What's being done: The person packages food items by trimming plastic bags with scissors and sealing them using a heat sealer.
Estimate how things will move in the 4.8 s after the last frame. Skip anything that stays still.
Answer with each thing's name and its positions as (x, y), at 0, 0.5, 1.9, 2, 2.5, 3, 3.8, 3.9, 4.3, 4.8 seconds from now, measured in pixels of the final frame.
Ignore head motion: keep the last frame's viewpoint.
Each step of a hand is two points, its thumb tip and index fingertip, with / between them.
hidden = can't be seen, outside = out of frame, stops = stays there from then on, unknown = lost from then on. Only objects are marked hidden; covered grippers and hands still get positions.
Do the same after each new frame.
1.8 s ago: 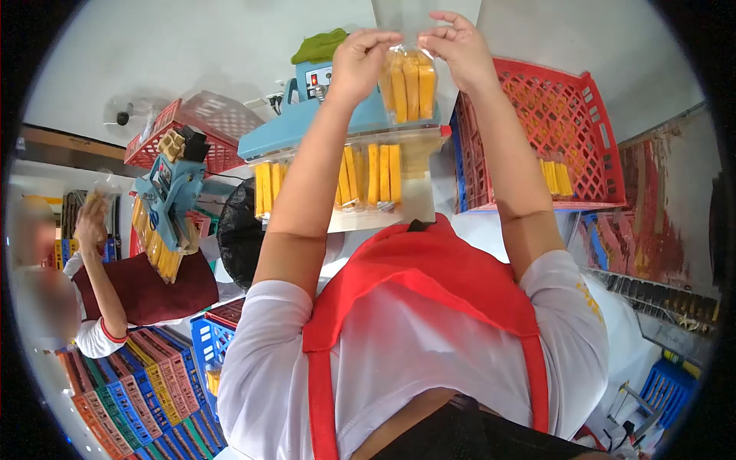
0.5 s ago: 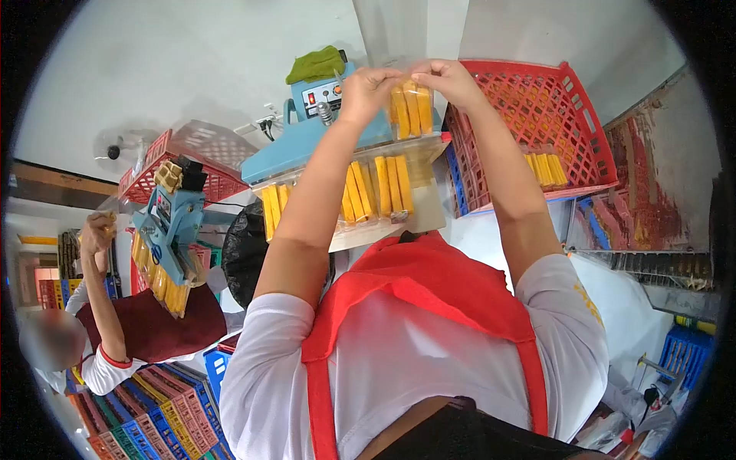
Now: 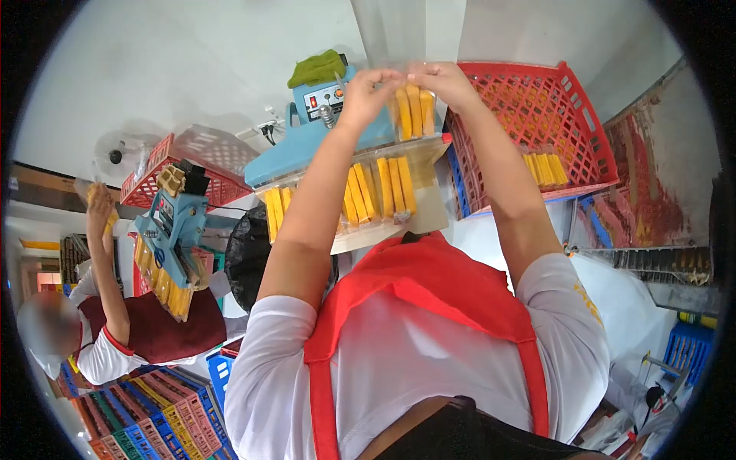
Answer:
clear bag of yellow sticks: (413, 109) (409, 185) (425, 111) (423, 109) (464, 123) (501, 149) (465, 200) (466, 200) (462, 198) (451, 169)
left hand: (397, 83)/(398, 77) (399, 138)/(403, 131) (318, 144)/(391, 129) (319, 143)/(391, 128) (378, 132)/(437, 142) (433, 144)/(467, 155) (454, 167)/(455, 171) (455, 167)/(455, 170) (452, 169)/(452, 166) (432, 146)/(427, 140)
right hand: (412, 75)/(408, 77) (408, 133)/(407, 135) (428, 95)/(403, 90) (424, 95)/(401, 91) (485, 95)/(467, 95) (525, 111)/(506, 105) (476, 169)/(468, 171) (477, 168)/(471, 171) (470, 165)/(466, 167) (454, 150)/(447, 147)

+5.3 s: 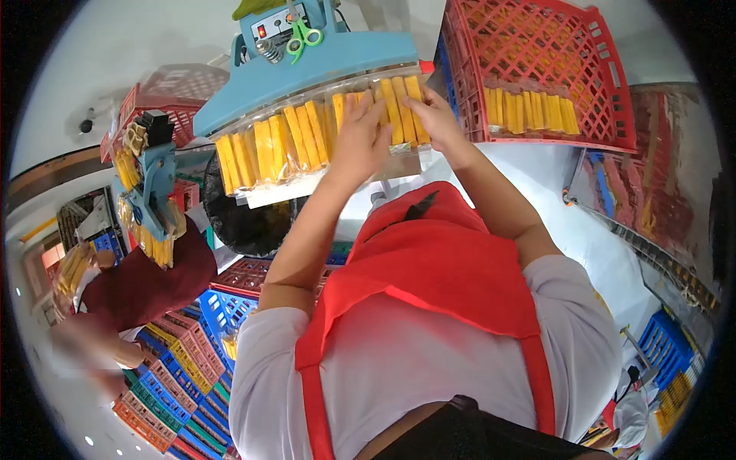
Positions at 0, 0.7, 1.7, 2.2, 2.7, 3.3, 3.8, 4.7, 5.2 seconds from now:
left hand: (388, 125)/(372, 92) (373, 157)/(357, 117) (240, 174)/(225, 159) (239, 172)/(221, 160) (272, 168)/(253, 144) (281, 162)/(261, 138) (326, 170)/(316, 134) (344, 175)/(340, 135) (354, 166)/(350, 131)

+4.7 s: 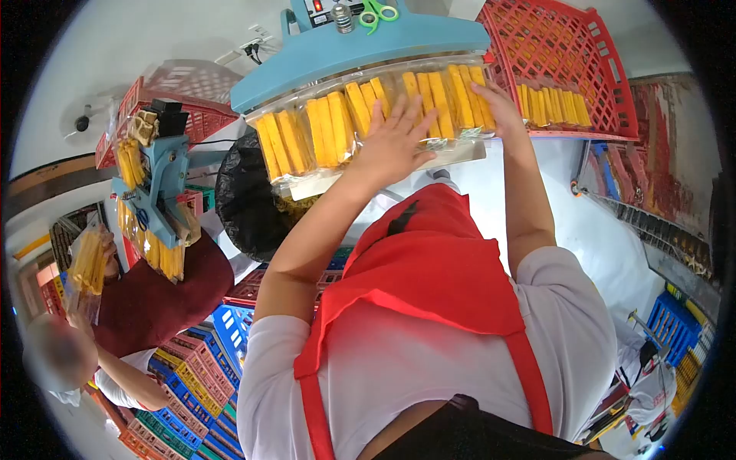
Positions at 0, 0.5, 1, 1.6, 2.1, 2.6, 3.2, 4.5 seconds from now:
clear bag of yellow sticks: (267, 352) (267, 352) (267, 352) (267, 352) (267, 352) (267, 352) (267, 352) (349, 345)
left hand: (430, 152)/(429, 109) (434, 145)/(430, 108) (433, 144)/(430, 109) (433, 144)/(430, 108) (432, 144)/(430, 107) (430, 144)/(428, 107) (282, 236)/(281, 236) (359, 336)/(363, 332)
right hand: (475, 85)/(466, 79) (475, 84)/(467, 76) (473, 84)/(468, 78) (474, 83)/(470, 78) (475, 84)/(470, 78) (482, 36)/(490, 32) (276, 66)/(276, 54) (253, 73)/(268, 60)

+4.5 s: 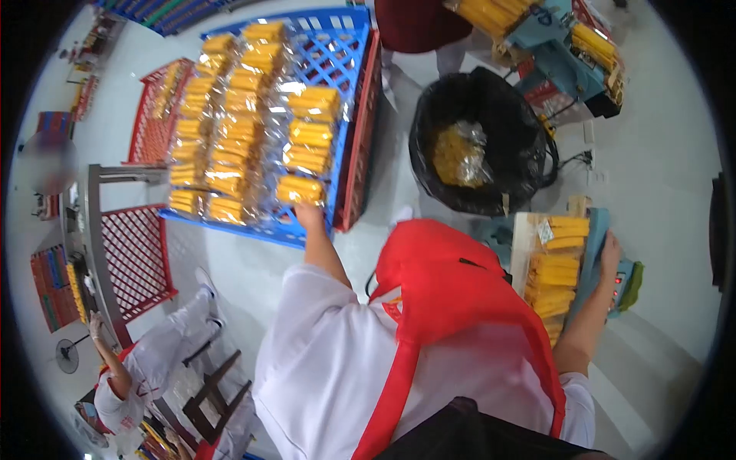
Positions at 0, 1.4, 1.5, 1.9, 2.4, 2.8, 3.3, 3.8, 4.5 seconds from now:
clear bag of yellow sticks: (300, 191) (696, 240) (689, 227) (514, 221) (444, 206) (472, 193) (530, 192) (581, 253) (580, 204)
left hand: (302, 198)/(303, 200) (625, 205)/(612, 98) (619, 201)/(607, 96) (512, 156)/(515, 150) (450, 154)/(447, 155) (476, 146)/(460, 122) (521, 147)/(492, 101) (567, 205)/(569, 139) (553, 188)/(518, 95)
right hand: (611, 229)/(608, 234) (627, 196)/(613, 165) (615, 191)/(599, 163) (523, 164)/(510, 141) (465, 153)/(447, 139) (510, 140)/(486, 124) (535, 171)/(498, 167) (565, 200)/(537, 173) (549, 170)/(533, 144)

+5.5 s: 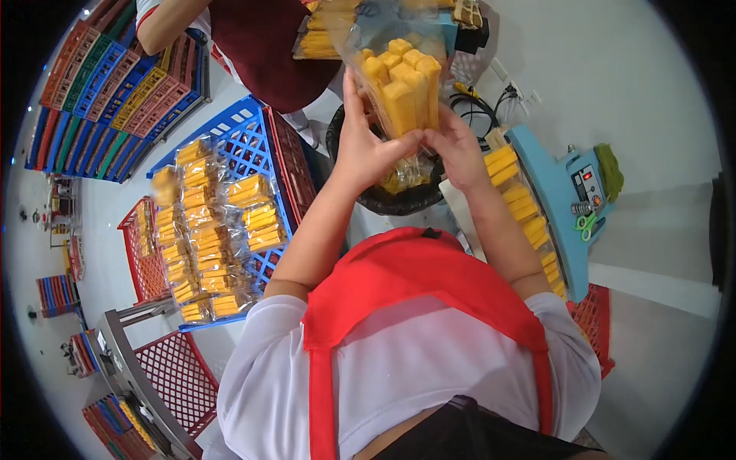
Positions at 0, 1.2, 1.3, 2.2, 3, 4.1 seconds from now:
clear bag of yellow sticks: (401, 87) (354, 109) (353, 119) (339, 148) (268, 123) (289, 129)
left hand: (423, 137)/(348, 70) (340, 123)/(348, 84) (317, 111)/(343, 79) (289, 147)/(341, 120) (247, 138)/(261, 102) (258, 147)/(274, 109)
right hand: (425, 135)/(426, 97) (396, 150)/(391, 80) (410, 126)/(411, 74) (410, 67)/(404, 64) (347, 140)/(323, 100) (346, 138)/(336, 105)

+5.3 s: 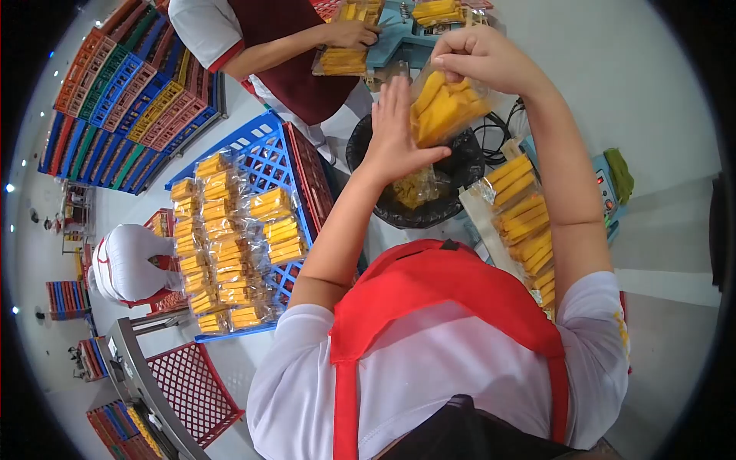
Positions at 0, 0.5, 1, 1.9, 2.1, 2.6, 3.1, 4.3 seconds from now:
clear bag of yellow sticks: (445, 106) (427, 143) (426, 146) (377, 78) (349, 90) (445, 137) (390, 80) (453, 143)
left hand: (435, 148)/(397, 79) (411, 125)/(431, 122) (402, 125)/(428, 123) (367, 105)/(346, 75) (348, 104)/(333, 76) (437, 204)/(339, 81) (420, 136)/(367, 84) (414, 122)/(453, 121)
right hand: (438, 62)/(441, 68) (429, 115)/(421, 98) (414, 108)/(400, 118) (407, 126)/(418, 75) (416, 124)/(413, 83) (442, 102)/(407, 94) (447, 103)/(412, 91) (454, 61)/(413, 58)

